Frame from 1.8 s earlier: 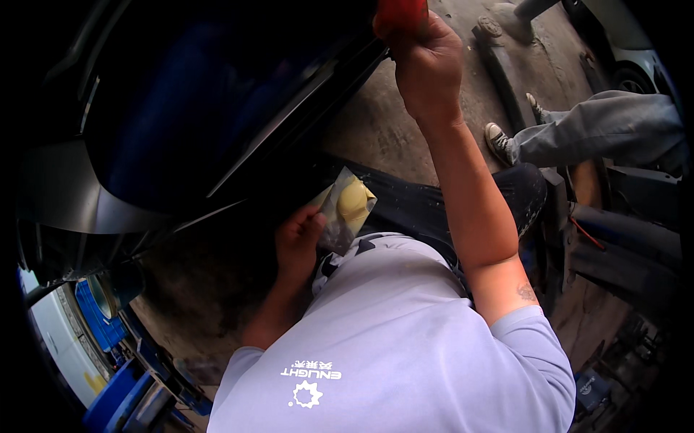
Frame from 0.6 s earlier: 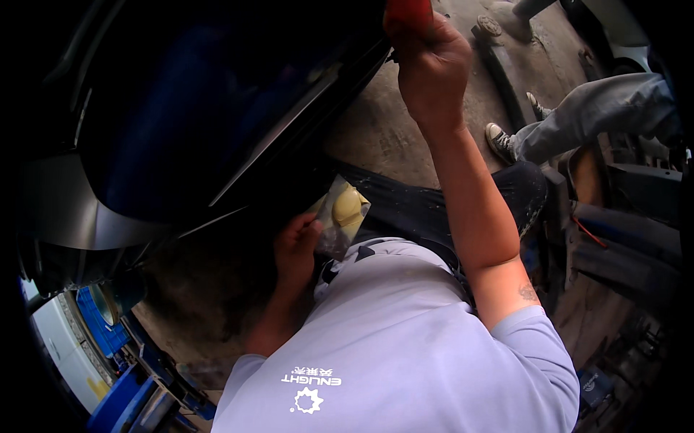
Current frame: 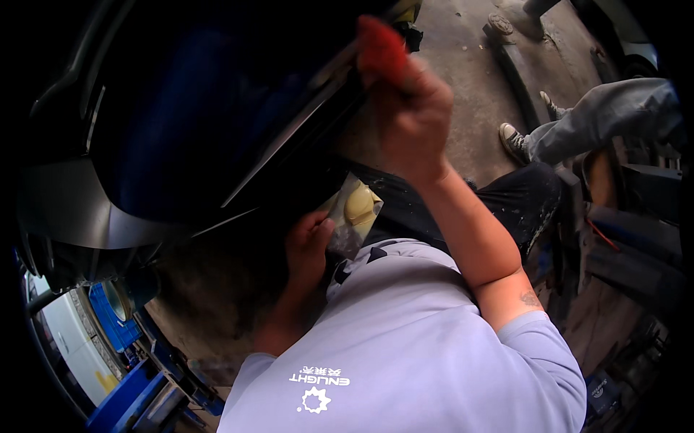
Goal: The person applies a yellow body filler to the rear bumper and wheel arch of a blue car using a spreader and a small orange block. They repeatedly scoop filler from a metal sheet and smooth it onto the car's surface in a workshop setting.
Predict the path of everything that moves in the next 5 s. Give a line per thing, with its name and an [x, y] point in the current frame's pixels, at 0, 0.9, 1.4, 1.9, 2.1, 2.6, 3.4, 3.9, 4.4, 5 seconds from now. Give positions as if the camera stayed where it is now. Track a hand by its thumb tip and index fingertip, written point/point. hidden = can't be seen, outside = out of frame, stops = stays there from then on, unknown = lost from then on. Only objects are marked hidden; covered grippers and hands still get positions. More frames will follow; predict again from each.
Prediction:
orange plastic spreader: [383, 48] [312, 102] [401, 24] [427, 30] [419, 19] [271, 141] [317, 107] [357, 78] [336, 82] [344, 83]
metal sheets with yellow filler: [354, 213] [353, 224] [354, 215] [354, 210] [355, 213] [345, 245] [349, 237] [352, 221] stops
right hand: [371, 75]/[365, 57] [325, 114]/[312, 98] [389, 35]/[377, 26] [413, 39]/[399, 30] outside/[379, 4] [295, 153]/[284, 139] [324, 121]/[319, 105] [333, 102]/[334, 88] [316, 111]/[313, 91] [323, 108]/[325, 95]

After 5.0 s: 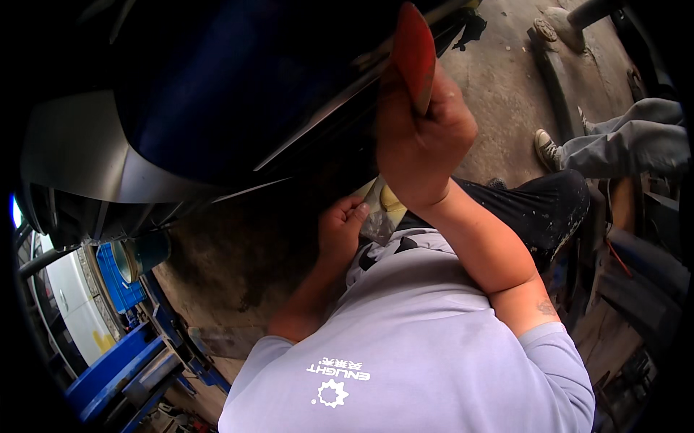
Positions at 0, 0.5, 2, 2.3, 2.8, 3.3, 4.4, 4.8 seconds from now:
orange plastic spreader: [414, 56] [377, 87] [379, 116] [513, 165] [576, 328] [563, 316] [548, 264] [503, 295]
metal sheets with yellow filler: [382, 209] [378, 219] [377, 238] [386, 207] [437, 225] [485, 225] [457, 261] [365, 261]
left hand: [365, 207]/[368, 201] [365, 204]/[369, 200] [367, 211]/[368, 205] [365, 211]/[368, 207] [416, 221]/[419, 219] [471, 225]/[468, 222] [445, 271]/[444, 268] [348, 269]/[348, 263]
right hand: [388, 78]/[393, 65] [382, 114]/[374, 87] [375, 140]/[370, 120] [500, 173]/[505, 160] [578, 326]/[582, 320] [557, 320]/[561, 309] [552, 281]/[560, 249] [530, 305]/[499, 287]

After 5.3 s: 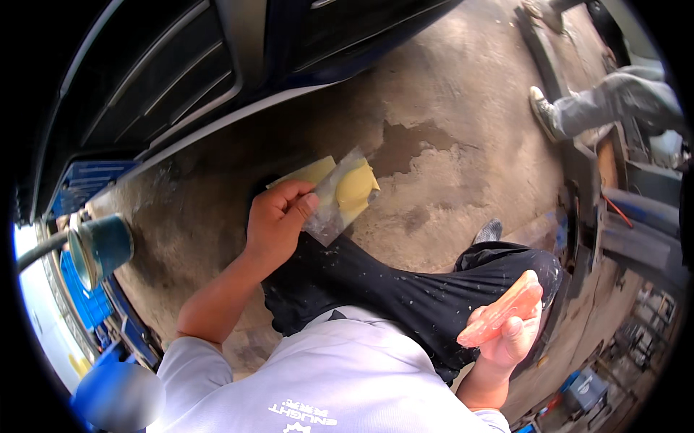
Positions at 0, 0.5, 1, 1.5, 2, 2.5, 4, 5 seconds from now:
orange plastic spreader: [501, 311] [512, 314] [529, 237] [479, 230] [460, 238] [461, 265] [363, 94] [349, 85]
metal sheets with yellow filler: [342, 195] [374, 198] [426, 219] [419, 219] [397, 177] [394, 147] [336, 223] [334, 226]
left hand: [314, 198]/[314, 195] [354, 189]/[363, 184] [395, 231]/[394, 217] [388, 242]/[386, 227] [367, 183]/[369, 166] [376, 135]/[376, 134] [335, 233]/[329, 235] [331, 241]/[325, 244]
right hand: [513, 321]/[517, 285] [522, 316]/[516, 296] [537, 235]/[532, 219] [471, 254]/[475, 252] [464, 254]/[460, 258] [451, 277]/[461, 283] [360, 91]/[357, 84] [352, 97]/[340, 86]

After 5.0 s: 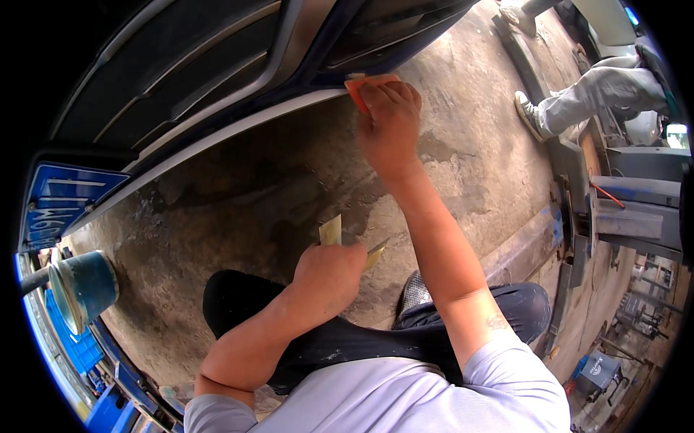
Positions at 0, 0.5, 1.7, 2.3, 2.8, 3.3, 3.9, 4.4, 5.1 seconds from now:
orange plastic spreader: [370, 91] [369, 92] [370, 86] [371, 88] [375, 91] [378, 100] [383, 101] [390, 90] [377, 90]
left hand: [356, 265]/[349, 269] [358, 268]/[351, 272] [356, 271]/[350, 274] [358, 270]/[352, 273] [359, 270]/[353, 274] [357, 270]/[351, 274] [350, 272]/[346, 270] [354, 275]/[350, 274] [348, 277]/[345, 275]
right hand: [372, 104]/[361, 91] [367, 109]/[359, 92] [368, 95]/[361, 88] [373, 102]/[367, 91] [373, 104]/[367, 93] [382, 112]/[370, 100] [380, 99]/[376, 98] [379, 85]/[377, 93] [371, 87]/[369, 101]

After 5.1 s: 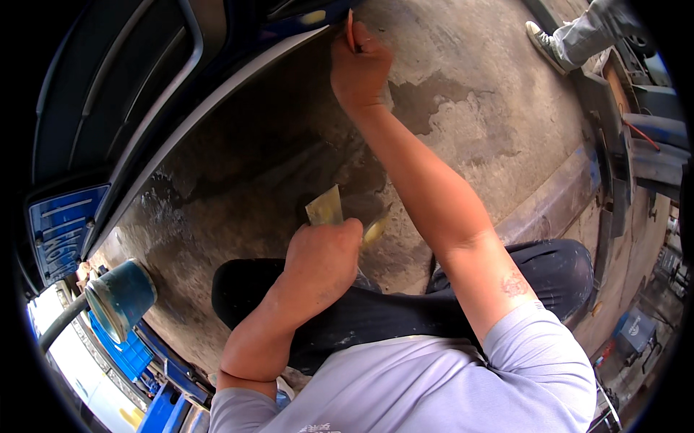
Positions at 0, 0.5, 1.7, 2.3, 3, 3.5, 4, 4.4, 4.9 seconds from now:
orange plastic spreader: [351, 31] [356, 30] [344, 40] [349, 36] [349, 36] [444, 114] [503, 157] [524, 190] [512, 216]
metal sheets with yellow filler: [360, 222] hidden [358, 225] [360, 227] [356, 222] [342, 133] [403, 178] [412, 175] [421, 185]
right hand: [344, 31]/[346, 45] [351, 32]/[352, 44] [338, 39]/[339, 48] [347, 39]/[347, 49] [344, 46]/[346, 51] [448, 109]/[429, 85] [480, 179]/[475, 155] [512, 218]/[514, 180] [500, 230]/[506, 193]

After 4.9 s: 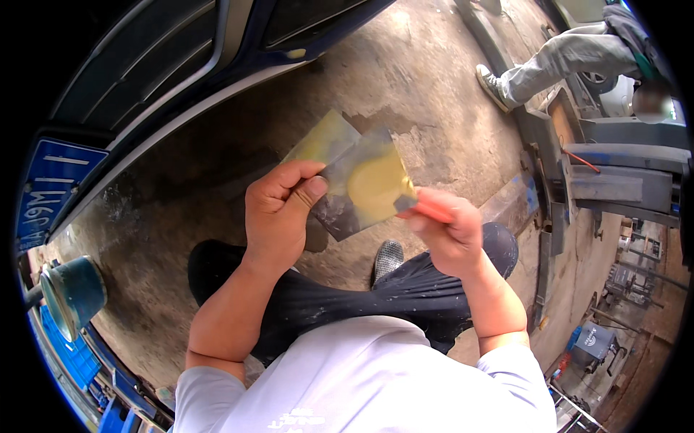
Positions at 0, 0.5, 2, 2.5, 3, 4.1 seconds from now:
orange plastic spreader: [429, 206] [438, 199] [398, 188] [356, 120] [318, 72] [314, 65]
metal sheets with yellow filler: [361, 184] [359, 181] [327, 160] [308, 197] [309, 207] [302, 207]
left hand: [322, 184]/[324, 170] [318, 184]/[320, 169] [300, 177]/[296, 169] [307, 217]/[307, 218] [304, 229]/[304, 229] [298, 232]/[298, 234]
right hand: [422, 218]/[423, 187] [436, 214]/[432, 186] [400, 202]/[398, 192] [358, 109]/[349, 108] [313, 66]/[314, 79] [308, 70]/[311, 76]

